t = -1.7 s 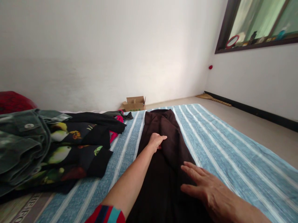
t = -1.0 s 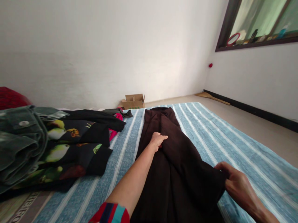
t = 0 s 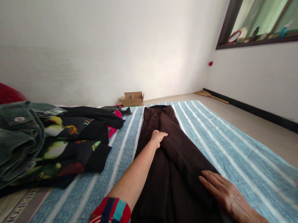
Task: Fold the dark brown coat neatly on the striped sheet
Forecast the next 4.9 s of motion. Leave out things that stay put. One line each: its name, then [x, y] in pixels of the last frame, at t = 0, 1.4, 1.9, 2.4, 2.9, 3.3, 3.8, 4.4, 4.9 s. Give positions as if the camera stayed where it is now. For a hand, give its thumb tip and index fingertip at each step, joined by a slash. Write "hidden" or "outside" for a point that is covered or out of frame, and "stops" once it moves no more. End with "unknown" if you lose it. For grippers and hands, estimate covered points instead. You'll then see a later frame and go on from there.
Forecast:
dark brown coat: [168, 161] [165, 158] [169, 164] [166, 156] [161, 151] [162, 149] [161, 150] [162, 153] [166, 167]
left hand: [168, 135]/[165, 134] [158, 131]/[157, 131] [173, 134]/[168, 127] [172, 130]/[166, 122] [171, 125]/[166, 119] [173, 125]/[167, 119] [173, 130]/[171, 126] [170, 135]/[166, 129] [168, 145]/[166, 138]
right hand: [215, 189]/[200, 180] [188, 197]/[184, 196] [201, 207]/[202, 203] [179, 146]/[175, 145] [166, 145]/[170, 136] [166, 146]/[170, 137] [166, 145]/[169, 136] [167, 145]/[170, 137] [171, 146]/[173, 138]

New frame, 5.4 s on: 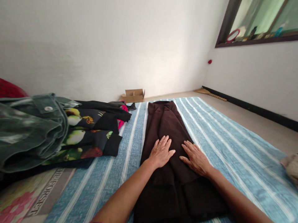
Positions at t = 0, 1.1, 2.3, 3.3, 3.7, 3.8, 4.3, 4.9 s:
left hand: [174, 150]/[171, 140] [168, 165]/[169, 152] [153, 184]/[164, 175] [155, 177]/[163, 167] [157, 174]/[163, 168] [158, 174]/[163, 168] [158, 173]/[162, 170] [157, 177]/[160, 175]
right hand: [180, 157]/[181, 144] [181, 156]/[182, 144] [180, 176]/[176, 165] [171, 181]/[168, 178] [170, 180]/[168, 174] [168, 178]/[167, 172] [168, 174]/[168, 170] [170, 177]/[167, 170]

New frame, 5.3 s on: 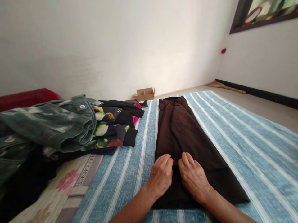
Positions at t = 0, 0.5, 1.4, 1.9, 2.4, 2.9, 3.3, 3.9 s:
left hand: [169, 167]/[174, 164] [170, 167]/[174, 165] [171, 169]/[177, 164] [185, 193]/[183, 169] [185, 207]/[188, 174] [181, 203]/[191, 178] [182, 192]/[188, 175] [183, 187]/[188, 169]
right hand: [184, 167]/[181, 161] [186, 170]/[180, 161] [184, 178]/[180, 165] [198, 212]/[188, 176] [215, 206]/[189, 179] [218, 199]/[192, 179] [213, 185]/[194, 173] [223, 183]/[201, 170]

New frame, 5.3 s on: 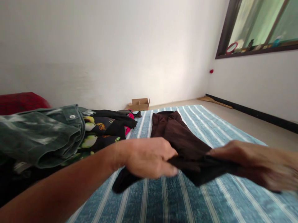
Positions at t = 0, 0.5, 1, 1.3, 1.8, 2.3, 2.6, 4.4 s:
dark brown coat: hidden hidden [170, 128] [170, 133] [170, 134] [169, 134] [170, 136] [173, 138]

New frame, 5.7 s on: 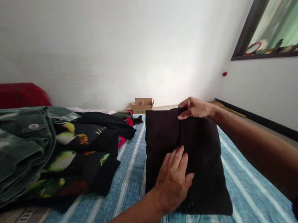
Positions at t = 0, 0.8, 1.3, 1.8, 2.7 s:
dark brown coat: [189, 160] [175, 221] outside outside [173, 205]
right hand: [180, 120]/[183, 118] outside outside outside outside

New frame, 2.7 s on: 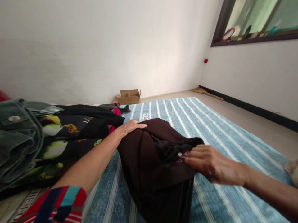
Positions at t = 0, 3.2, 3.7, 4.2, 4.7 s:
dark brown coat: [156, 162] [188, 175] [191, 176] [187, 178] [187, 183]
right hand: [193, 166]/[191, 172] [186, 135]/[185, 135] [186, 135]/[189, 135] [166, 188]/[164, 172] [168, 186]/[167, 168]

